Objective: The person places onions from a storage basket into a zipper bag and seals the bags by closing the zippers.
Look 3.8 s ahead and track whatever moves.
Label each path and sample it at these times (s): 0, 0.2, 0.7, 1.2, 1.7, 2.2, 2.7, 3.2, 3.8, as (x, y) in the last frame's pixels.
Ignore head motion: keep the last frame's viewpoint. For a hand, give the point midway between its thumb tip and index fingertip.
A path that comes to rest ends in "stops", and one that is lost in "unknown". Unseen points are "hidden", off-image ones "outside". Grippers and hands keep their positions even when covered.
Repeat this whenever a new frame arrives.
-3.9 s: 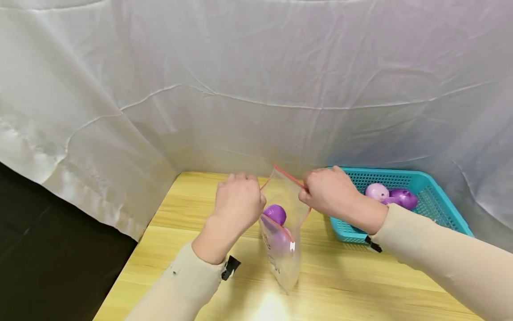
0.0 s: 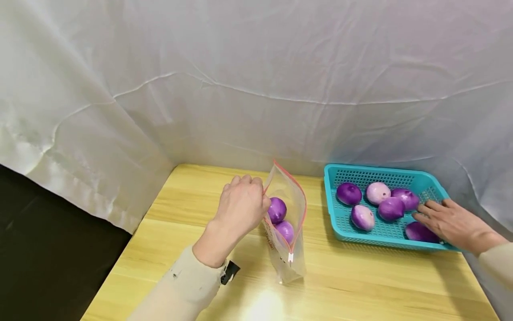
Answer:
oblong purple onion: (421, 233) (421, 233) (419, 232) (420, 224) (422, 217) (422, 207) (415, 198) (407, 185) hidden
right hand: (428, 220) (424, 221) (425, 221) (425, 224) (427, 221) (427, 211) (423, 201) (415, 188) unknown

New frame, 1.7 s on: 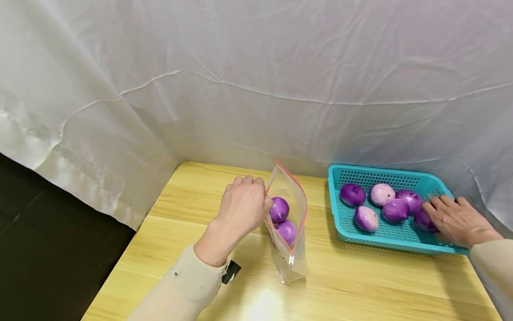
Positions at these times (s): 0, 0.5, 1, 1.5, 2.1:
oblong purple onion: (426, 219) (427, 209) (420, 200) (413, 187) hidden
right hand: (432, 224) (432, 214) (428, 204) (420, 190) unknown

